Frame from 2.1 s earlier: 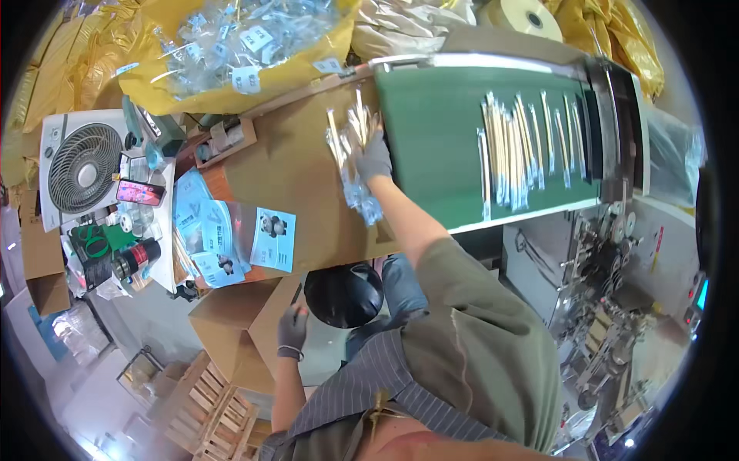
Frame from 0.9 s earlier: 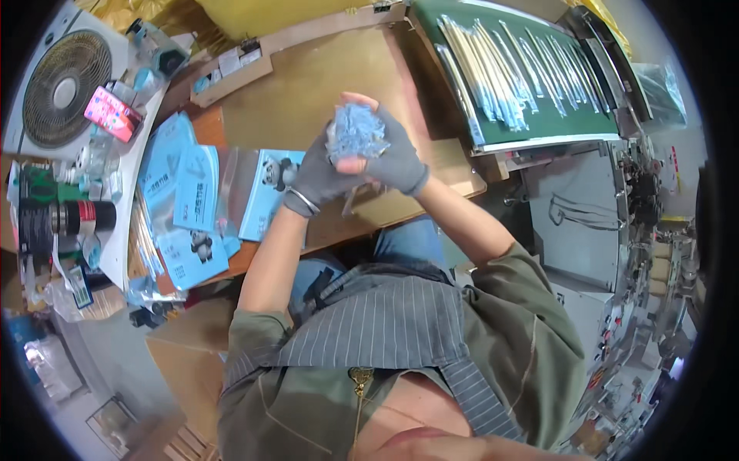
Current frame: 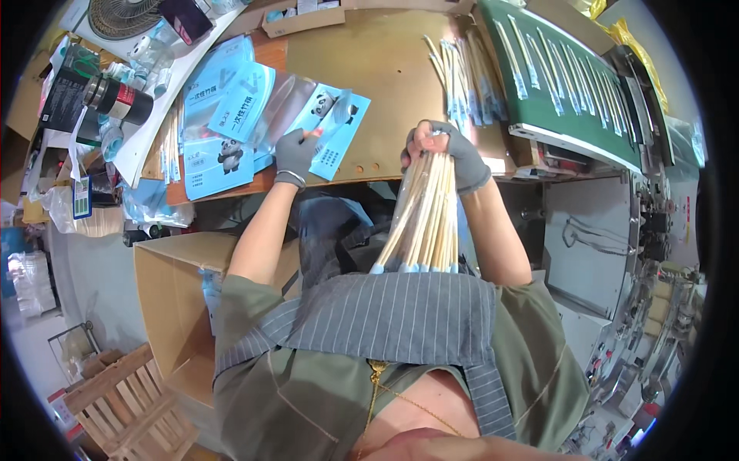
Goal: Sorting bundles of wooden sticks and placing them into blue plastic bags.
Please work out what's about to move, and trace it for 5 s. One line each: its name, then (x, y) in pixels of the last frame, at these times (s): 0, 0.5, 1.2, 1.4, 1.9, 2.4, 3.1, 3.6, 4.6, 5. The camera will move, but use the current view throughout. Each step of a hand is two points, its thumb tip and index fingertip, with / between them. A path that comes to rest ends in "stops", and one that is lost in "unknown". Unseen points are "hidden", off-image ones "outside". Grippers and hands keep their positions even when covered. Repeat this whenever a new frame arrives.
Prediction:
bundle of wrapped wooden chopsticks: (425, 205) (376, 203) (395, 130) (350, 60) (290, 135) (201, 322) hidden hidden hidden hidden
blue panda plastic bag: (286, 113) (294, 101) (388, 120) (351, 66) (216, 203) (195, 328) hidden hidden hidden hidden
single wrapped chopstick pair: hidden hidden hidden hidden hidden hidden hidden hidden (638, 123) (558, 97)
left hand: (318, 135)/(312, 144) (332, 143)/(326, 141) (349, 105)/(340, 101) (285, 25)/(275, 26) (248, 166)/(283, 130) (204, 342)/(205, 334) (369, 376)/(390, 362) (394, 276)/(406, 231) (500, 229)/(497, 49) (397, 106)/(388, 61)
right hand: (429, 141)/(424, 147) (343, 139)/(327, 135) (429, 93)/(431, 85) (417, 25)/(409, 25) (300, 265)/(263, 277) (258, 210)/(240, 189) (402, 205)/(388, 181) (460, 189)/(446, 160) (470, 186)/(466, 165) (560, 123)/(568, 121)

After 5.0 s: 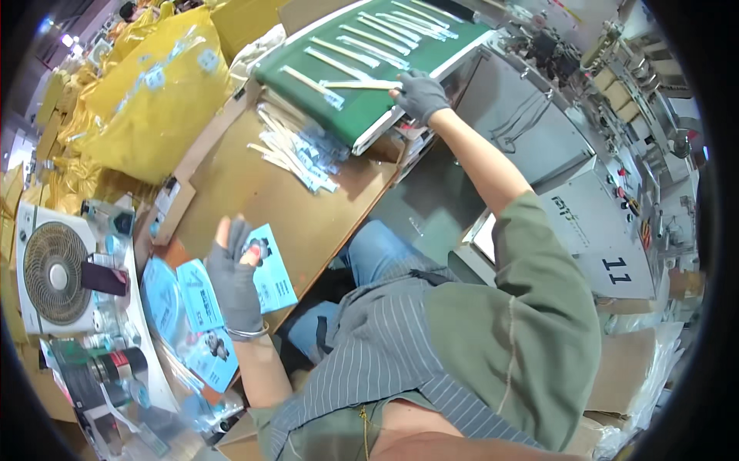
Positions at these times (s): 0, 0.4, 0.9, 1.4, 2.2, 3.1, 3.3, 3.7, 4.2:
bundle of wrapped wooden chopsticks: (297, 148) (297, 148) (297, 148) (284, 157) (250, 173) (328, 274) (324, 278) (312, 289) (311, 298)
blue panda plastic bag: (231, 282) (231, 282) (231, 282) (231, 282) (231, 282) (230, 279) (227, 276) (218, 282) (233, 266)
single wrapped chopstick pair: (364, 84) (332, 65) (329, 102) hidden hidden hidden hidden hidden hidden
left hand: (254, 250)/(227, 219) (253, 233)/(247, 218) (268, 199)/(271, 198) (258, 161)/(257, 172) (281, 195)/(256, 170) (290, 279)/(280, 276) (289, 284)/(278, 280) (261, 281)/(262, 290) (280, 304)/(275, 300)
right hand: (393, 93)/(399, 82) (357, 82)/(367, 76) (419, 27)/(435, 24) (266, 135)/(287, 108) (270, 199)/(249, 137) (297, 228)/(300, 235) (291, 231)/(295, 238) (268, 258)/(260, 265) (273, 267)/(267, 278)

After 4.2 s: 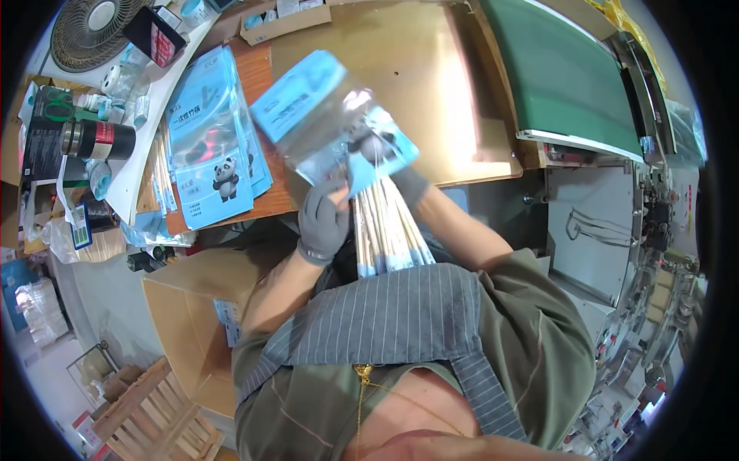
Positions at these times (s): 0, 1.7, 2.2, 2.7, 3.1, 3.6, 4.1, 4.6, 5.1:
bundle of wrapped wooden chopsticks: (383, 217) (229, 310) hidden hidden hidden hidden hidden hidden hidden
blue panda plastic bag: (333, 124) (228, 320) hidden hidden hidden hidden hidden hidden hidden
blue panda plastic bag: hidden (332, 195) (339, 139) (351, 159) (359, 179) (362, 190) (223, 146) (231, 123) (231, 123)
bundle of wrapped wooden chopsticks: hidden hidden hidden hidden hidden hidden hidden (447, 69) (377, 82)
left hand: (346, 198)/(344, 191) (217, 329)/(226, 320) (162, 281)/(156, 271) (296, 182)/(291, 208) (345, 193)/(347, 212) (351, 203)/(352, 205) (208, 148)/(203, 151) (343, 121)/(322, 103) (363, 98)/(343, 80)
right hand: (363, 155)/(346, 160) (382, 151)/(364, 115) (350, 157)/(383, 115) (366, 176)/(392, 134) (385, 203)/(405, 162) (397, 202)/(411, 166) (399, 171)/(413, 139) (428, 78)/(459, 55) (402, 84)/(419, 70)

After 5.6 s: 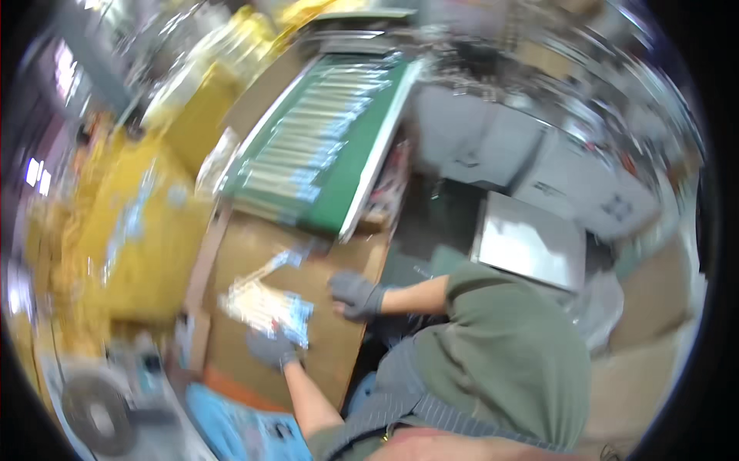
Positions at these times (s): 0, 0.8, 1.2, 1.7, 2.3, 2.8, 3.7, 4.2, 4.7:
left hand: (275, 318)/(250, 323) (259, 308)/(243, 316) (262, 306)/(244, 314) (261, 307)/(243, 316) (258, 307)/(240, 317) (264, 307)/(244, 319) (275, 307)/(247, 319) (275, 307)/(246, 319) (284, 315)/(247, 321)
right hand: (340, 307)/(334, 295) (333, 310)/(328, 293) (334, 308)/(328, 292) (333, 311)/(328, 292) (329, 311)/(328, 292) (335, 312)/(329, 293) (339, 312)/(333, 291) (340, 312)/(334, 291) (325, 176)/(319, 148)

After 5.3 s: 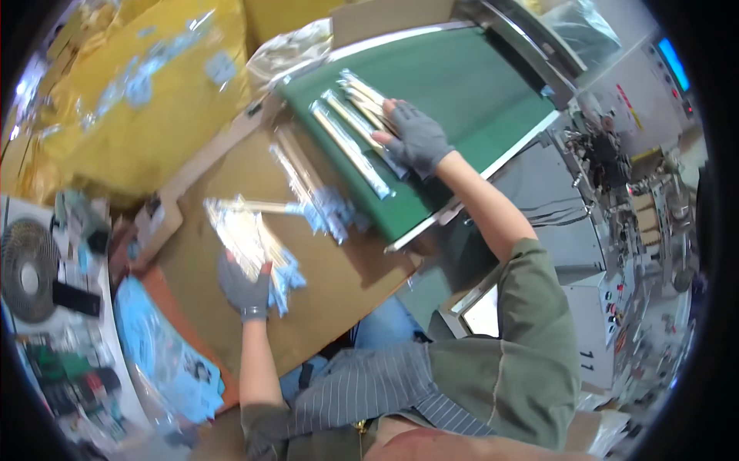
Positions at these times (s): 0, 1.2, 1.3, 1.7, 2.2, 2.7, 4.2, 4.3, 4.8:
blue panda plastic bag: (165, 352) (165, 352) (165, 352) (165, 352) (173, 355) (203, 351) (197, 298) (203, 298) (118, 337)
bundle of wrapped wooden chopsticks: (254, 248) (219, 325) (217, 343) (296, 403) (295, 411) (309, 382) (211, 347) (220, 343) (132, 390)
left hand: (267, 265)/(227, 250) (256, 320)/(218, 283) (263, 337)/(235, 300) (246, 373)/(234, 368) (199, 366)/(198, 371) (244, 341)/(245, 340) (126, 321)/(116, 321) (131, 321)/(121, 321) (242, 304)/(241, 302)
right hand: (378, 136)/(391, 102) (230, 351)/(192, 287) (225, 369)/(194, 317) (252, 350)/(262, 356) (246, 362)/(246, 364) (258, 351)/(250, 332) (178, 260)/(187, 244) (185, 247)/(195, 235) (128, 386)/(122, 369)

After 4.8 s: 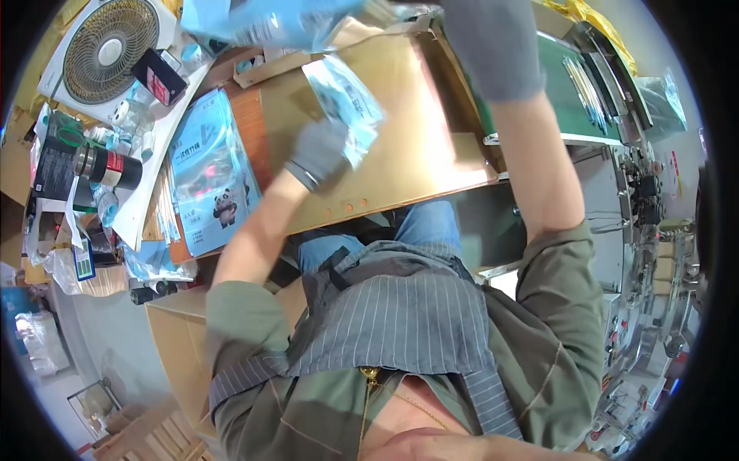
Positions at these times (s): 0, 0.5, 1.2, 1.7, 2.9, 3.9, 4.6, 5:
blue panda plastic bag: (300, 23) (350, 172) (183, 369) (239, 349) hidden hidden hidden hidden
bundle of wrapped wooden chopsticks: (323, 23) (346, 164) (174, 361) (242, 346) hidden hidden hidden hidden
blue panda plastic bag: (345, 106) (430, 128) (380, 130) (332, 134) (358, 154) (311, 117) (295, 130) (286, 131)
bundle of wrapped wooden chopsticks: hidden hidden hidden hidden hidden (440, 96) (441, 89) (400, 97)
left hand: (340, 139)/(339, 138) (310, 215)/(356, 218) (179, 394)/(181, 378) (241, 362)/(243, 360) (329, 138)/(316, 147) (336, 153)/(325, 152) (323, 171)/(329, 151) (355, 139)/(336, 117)
right hand: outside (419, 170)/(411, 169) (369, 136)/(373, 121) (341, 138)/(348, 128) (376, 131)/(358, 129) (352, 169)/(347, 158) (400, 113)/(421, 81) (405, 95)/(418, 88)

